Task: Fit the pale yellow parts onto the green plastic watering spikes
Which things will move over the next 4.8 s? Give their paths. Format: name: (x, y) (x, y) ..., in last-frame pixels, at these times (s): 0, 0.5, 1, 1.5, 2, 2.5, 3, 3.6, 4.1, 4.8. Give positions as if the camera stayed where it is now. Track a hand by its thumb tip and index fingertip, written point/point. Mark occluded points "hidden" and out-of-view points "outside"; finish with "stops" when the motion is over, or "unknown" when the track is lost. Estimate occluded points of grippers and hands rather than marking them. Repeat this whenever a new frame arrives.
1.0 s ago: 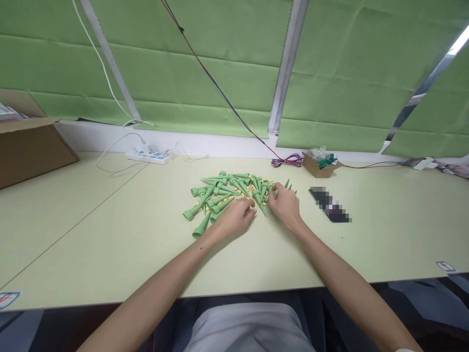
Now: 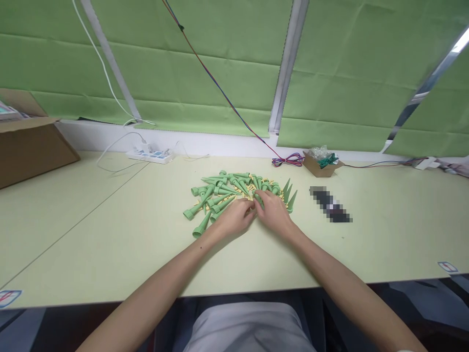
green plastic watering spike: (258, 198) (255, 199) (254, 199) (255, 197) (275, 181) (269, 187) (270, 193) (266, 193) hidden hidden
left hand: (253, 212)/(253, 219) (253, 211)/(253, 219) (246, 208)/(249, 215) (247, 209)/(249, 216) (251, 211)/(254, 215) (261, 209)/(259, 209) (265, 205)/(258, 207) (266, 212)/(270, 207) (269, 214)/(271, 218) (273, 216)/(279, 209)
right hand: (257, 200)/(253, 194) (259, 206)/(255, 189) (259, 207)/(255, 193) (261, 204)/(256, 193) (278, 185)/(275, 180) (272, 187)/(272, 185) (264, 187)/(269, 180) (264, 199)/(268, 182) (266, 205)/(266, 182) (268, 200)/(266, 180)

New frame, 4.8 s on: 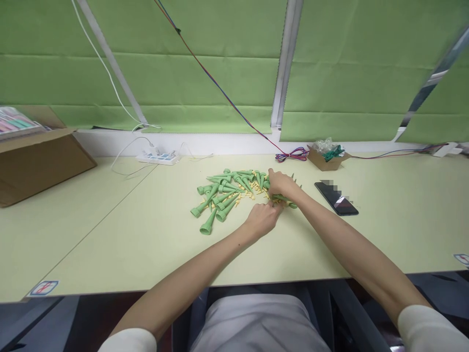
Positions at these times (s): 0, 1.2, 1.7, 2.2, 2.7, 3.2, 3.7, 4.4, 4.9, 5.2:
green plastic watering spike: (209, 223) (209, 223) (209, 223) (209, 223) (209, 223) (209, 215) (208, 208) (235, 189) (245, 198) (249, 201)
left hand: (277, 211)/(283, 204) (266, 203)/(263, 210) (256, 207)/(260, 206) (262, 213)/(263, 221) (258, 210)/(256, 219) (213, 209)/(214, 209) (211, 215)/(208, 206) (238, 192)/(234, 180) (249, 201)/(244, 191) (251, 203)/(248, 193)
right hand: (272, 195)/(270, 176) (274, 190)/(271, 180) (261, 185)/(262, 178) (254, 189)/(251, 187) (258, 184)/(253, 178) (257, 194)/(251, 189) (233, 215)/(235, 214) (255, 203)/(249, 198) (254, 206)/(250, 206) (257, 208)/(253, 206)

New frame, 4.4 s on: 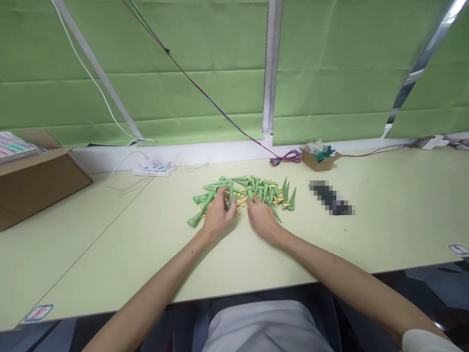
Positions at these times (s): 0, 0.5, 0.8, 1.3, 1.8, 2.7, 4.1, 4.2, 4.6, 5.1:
green plastic watering spike: (231, 197) (242, 204) (246, 207) (247, 210) (247, 207) (246, 212) (248, 209) stops
left hand: (234, 199)/(230, 188) (246, 207)/(241, 198) (248, 210)/(245, 199) (248, 208)/(248, 202) (246, 211)/(247, 214) (248, 212)/(251, 210) (239, 201)/(240, 201) (238, 200)/(239, 201) (239, 201)/(241, 203) (253, 210)/(249, 211)
right hand: (253, 209)/(247, 204) (252, 212)/(248, 212) (255, 214)/(251, 212) (257, 210)/(249, 208) (254, 213)/(252, 213) (256, 216)/(253, 217) (257, 213)/(254, 215) stops

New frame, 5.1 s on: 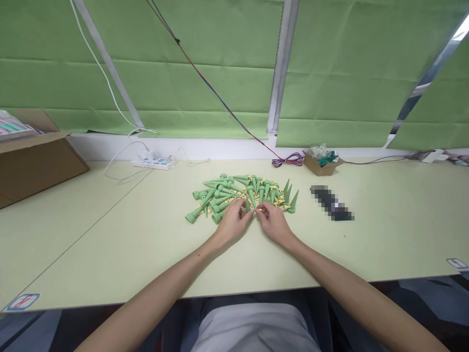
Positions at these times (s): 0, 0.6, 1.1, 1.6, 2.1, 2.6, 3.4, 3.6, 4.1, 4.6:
green plastic watering spike: (248, 207) (248, 210) (249, 211) (248, 208) (240, 197) (240, 201) (244, 195) stops
left hand: (252, 210)/(249, 211) (248, 207)/(244, 214) (249, 207)/(244, 214) (250, 207)/(245, 214) (243, 204)/(242, 200) (238, 202)/(244, 198) (248, 202)/(246, 192) (246, 203)/(245, 192) (244, 203)/(244, 190) (237, 188)/(238, 201)
right hand: (257, 210)/(257, 214) (256, 211)/(255, 213) (255, 211)/(255, 213) (255, 211)/(255, 216) (250, 198)/(249, 203) (250, 194)/(251, 204) stops

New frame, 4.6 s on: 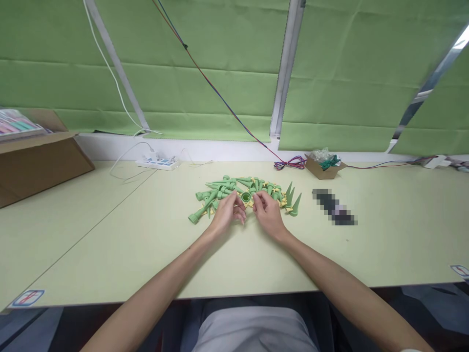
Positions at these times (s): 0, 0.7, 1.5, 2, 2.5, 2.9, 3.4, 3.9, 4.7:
green plastic watering spike: (246, 198) (249, 197) (245, 193) (247, 199) (248, 198) (251, 209) (246, 200) (248, 196) (249, 196)
left hand: (241, 189)/(241, 202) (251, 202)/(255, 195) (253, 201)/(252, 199) (250, 204)/(251, 199) (246, 194)/(245, 216) (251, 199)/(246, 211) (250, 207)/(248, 205) (243, 191)/(243, 211) (251, 201)/(251, 210)

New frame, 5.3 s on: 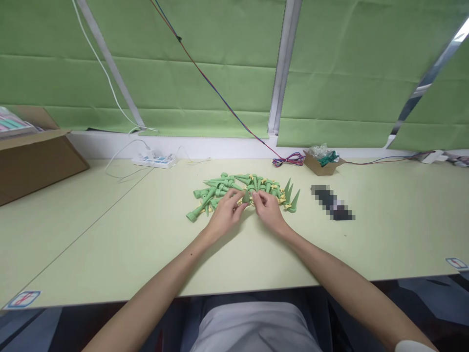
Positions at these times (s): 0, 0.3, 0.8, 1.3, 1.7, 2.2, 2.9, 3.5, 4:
green plastic watering spike: (247, 197) (248, 193) (248, 196) (250, 207) (244, 196) (243, 194) (247, 202) (247, 196) (248, 194)
left hand: (247, 203)/(249, 200) (248, 197)/(241, 196) (246, 191)/(243, 211) (253, 202)/(242, 205) (250, 203)/(245, 201) (239, 187)/(245, 207) (249, 196)/(249, 205) (249, 203)/(250, 198) (247, 192)/(249, 211)

